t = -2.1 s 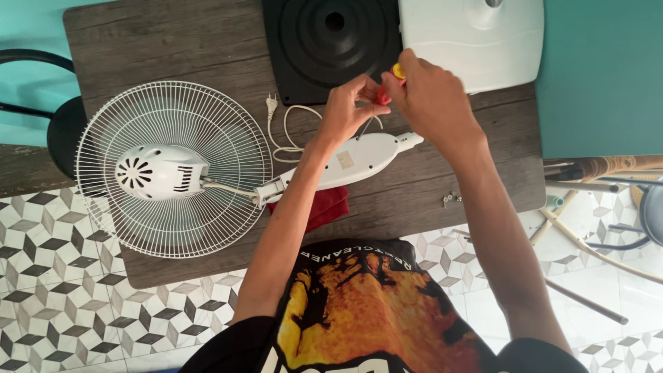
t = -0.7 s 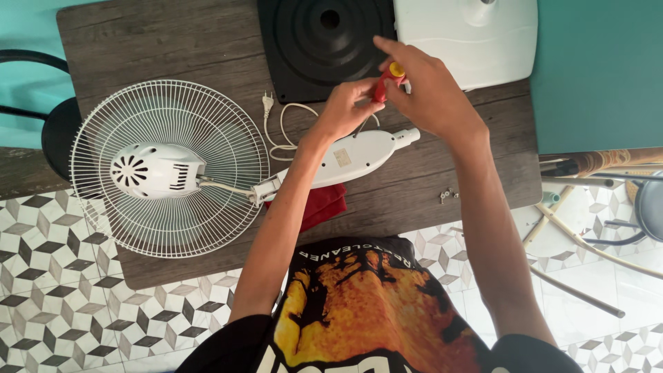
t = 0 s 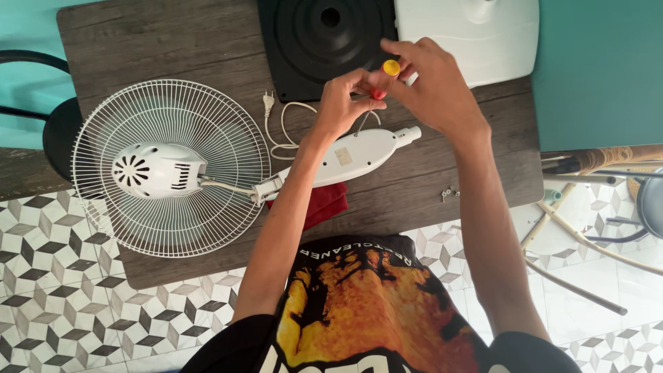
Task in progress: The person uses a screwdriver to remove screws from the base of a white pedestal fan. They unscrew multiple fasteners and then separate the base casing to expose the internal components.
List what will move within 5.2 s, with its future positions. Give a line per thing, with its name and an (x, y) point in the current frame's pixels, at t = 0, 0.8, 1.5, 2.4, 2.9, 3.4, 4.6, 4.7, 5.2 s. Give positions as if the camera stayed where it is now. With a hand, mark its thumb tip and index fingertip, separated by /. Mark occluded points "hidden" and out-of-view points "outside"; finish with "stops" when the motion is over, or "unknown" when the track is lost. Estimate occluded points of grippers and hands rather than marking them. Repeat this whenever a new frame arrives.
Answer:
red and yellow screwdriver: (378, 93) (381, 94) (384, 95) (379, 94) (383, 92) (382, 97) (409, 167) (408, 182) (389, 235)
white pedestal fan: (199, 176) (199, 176) (199, 176) (199, 176) (199, 176) (199, 176) (190, 168) stops
left hand: (386, 104)/(381, 88) (399, 108)/(381, 89) (396, 107)/(397, 85) (398, 103)/(384, 82) (394, 103)/(380, 87) (392, 106)/(381, 90) (344, 178)/(334, 141) (342, 179)/(335, 145) (340, 184)/(340, 161)
right hand: (377, 81)/(386, 46) (387, 76)/(384, 57) (390, 82)/(394, 32) (381, 79)/(384, 56) (385, 75)/(390, 53) (388, 87)/(382, 59) (424, 174)/(424, 152) (429, 204)/(429, 182) (405, 243)/(383, 244)

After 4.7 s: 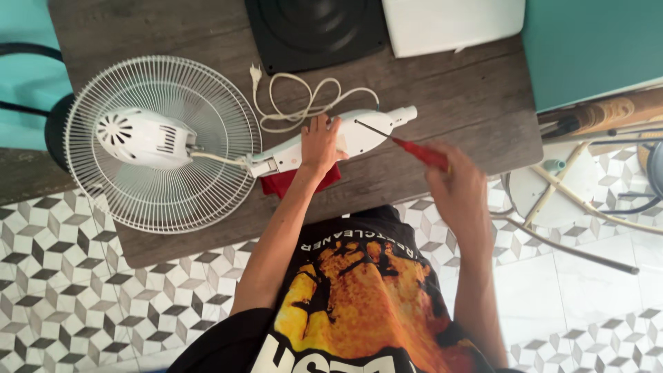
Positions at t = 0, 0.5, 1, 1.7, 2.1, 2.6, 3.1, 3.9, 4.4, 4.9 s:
red and yellow screwdriver: (411, 148) (395, 208) (386, 214) (378, 214) (381, 221) (374, 224) (383, 214) (382, 217) (385, 213) (387, 209)
white pedestal fan: (190, 149) (191, 146) (192, 150) (190, 142) (193, 136) (194, 135) (191, 136) stops
left hand: (346, 158)/(337, 122) (344, 162)/(342, 138) (338, 138)/(336, 123) (346, 147)/(336, 124) (353, 152)/(341, 128) (353, 154)/(340, 128) (353, 153)/(339, 127) (354, 150)/(337, 127) (355, 145)/(338, 125) (354, 140)/(338, 122)
right hand: (433, 170)/(432, 146) (411, 215)/(389, 218) (393, 222)/(384, 232) (381, 230)/(385, 235) (393, 235)/(376, 242) (383, 239)/(369, 244) (385, 237)/(394, 235) (389, 244)/(394, 236) (405, 237)/(385, 242) (405, 239)/(395, 238)

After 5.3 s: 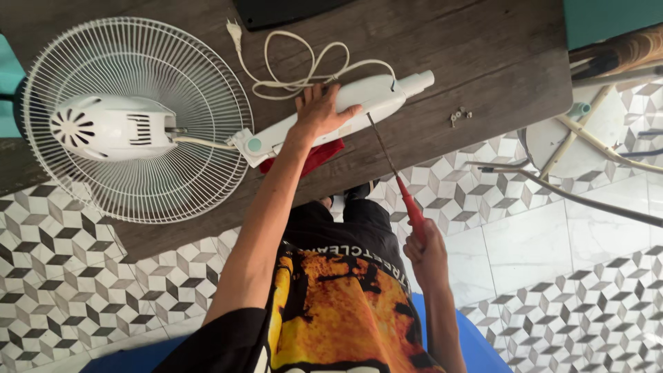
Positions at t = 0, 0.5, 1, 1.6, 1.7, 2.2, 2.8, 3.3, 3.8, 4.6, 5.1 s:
red and yellow screwdriver: (402, 186) (398, 190) (414, 194) (437, 171) (437, 169) (445, 161) (450, 160) (455, 156) (432, 176) (421, 173) (409, 162)
left hand: (360, 110)/(340, 87) (359, 110)/(339, 87) (348, 92)/(334, 76) (340, 90)/(329, 74) (340, 92)/(329, 77) (339, 92)/(330, 81) (334, 95)/(325, 84) (331, 98)/(323, 88) (331, 89)/(322, 87) (340, 90)/(324, 94) (341, 90)/(323, 94)
right hand: (429, 221)/(412, 224) (426, 218)/(399, 221) (423, 229)/(438, 222) (455, 204)/(458, 205) (458, 202)/(460, 201) (468, 192)/(472, 192) (478, 191)/(483, 188) (479, 183)/(488, 180) (465, 202)/(470, 197) (450, 198)/(458, 198) (435, 175)/(436, 189)

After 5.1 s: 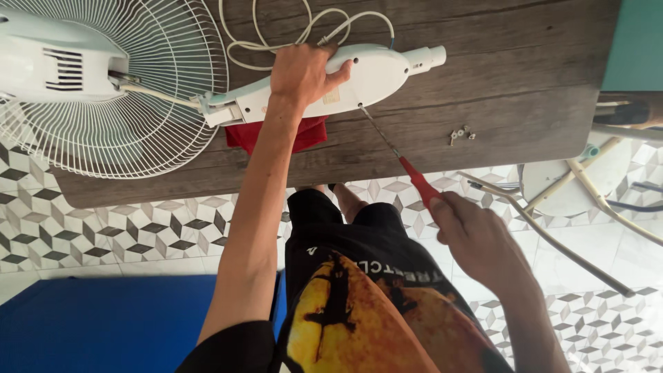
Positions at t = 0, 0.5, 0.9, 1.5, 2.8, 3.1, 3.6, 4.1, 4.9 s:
red and yellow screwdriver: (412, 173) (398, 180) (398, 179) (385, 186) (348, 166) (339, 153) (327, 133) (307, 128) (281, 113)
white pedestal fan: (124, 82) (116, 77) (118, 77) (104, 77) (110, 75) (110, 78) (117, 80) (114, 78) (89, 68)
left hand: (351, 60)/(328, 59) (348, 63)/(328, 52) (347, 56)/(330, 35) (275, 79)/(269, 48) (266, 60)/(274, 48) (270, 63)/(276, 51) (269, 58)/(276, 59) (267, 55)/(275, 55) (283, 74)/(284, 60)
right hand: (439, 198)/(435, 209) (428, 204)/(400, 216) (404, 215)/(418, 196) (411, 226)/(416, 209) (370, 205)/(378, 179) (362, 179)/(371, 162) (356, 154)/(373, 125) (320, 129)/(355, 134) (305, 122)/(319, 102)

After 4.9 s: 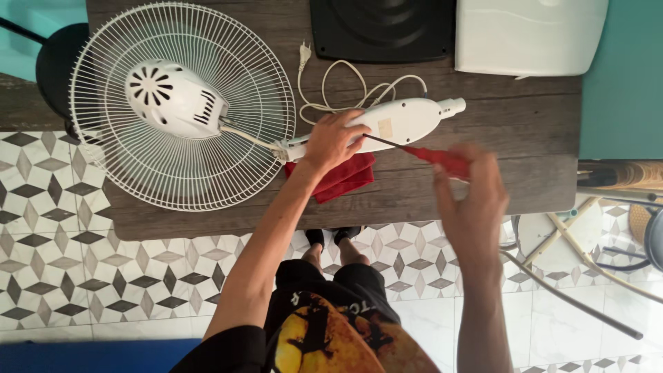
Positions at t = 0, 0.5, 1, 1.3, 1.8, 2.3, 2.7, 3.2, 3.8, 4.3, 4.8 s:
red and yellow screwdriver: (421, 153) (406, 159) (422, 157) (419, 162) (422, 159) (427, 146) (416, 143) (434, 136) (429, 143) (428, 145) (425, 155)
left hand: (363, 140)/(367, 130) (367, 142)/(367, 131) (366, 142)/(369, 132) (366, 158)/(368, 125) (356, 153)/(355, 117) (354, 151)/(356, 114) (357, 152)/(356, 114) stops
right hand: (438, 160)/(453, 147) (418, 182)/(422, 170) (444, 165)/(456, 160) (440, 167)/(457, 178) (436, 160)/(469, 147) (432, 149)/(450, 136) (422, 158)/(437, 136) (439, 141)/(476, 134) (431, 154)/(452, 133) (438, 160)/(449, 145) (440, 174)/(452, 165)

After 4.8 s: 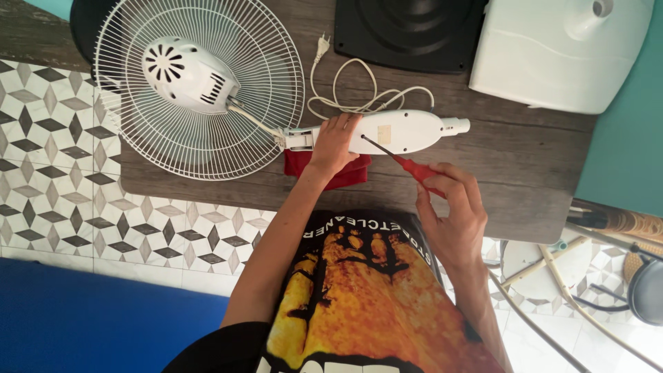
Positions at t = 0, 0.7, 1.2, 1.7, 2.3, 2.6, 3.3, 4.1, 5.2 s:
red and yellow screwdriver: (409, 166) (409, 162) (412, 152) (417, 131) (406, 131) (401, 123) (410, 134) (414, 133) (416, 141)
left hand: (357, 155)/(359, 113) (358, 154)/(360, 112) (359, 153)/(360, 111) (364, 148)/(366, 117) (366, 136)/(365, 130) (368, 137)/(365, 129) (355, 151)/(357, 116) (356, 154)/(356, 114) (366, 141)/(370, 113)
right hand: (420, 186)/(431, 180) (415, 179)/(432, 166) (413, 163)/(437, 153) (423, 123)/(461, 121) (415, 147)/(417, 117) (401, 127)/(432, 108) (415, 131)/(438, 125) (426, 139)/(445, 117) (424, 149)/(456, 130)

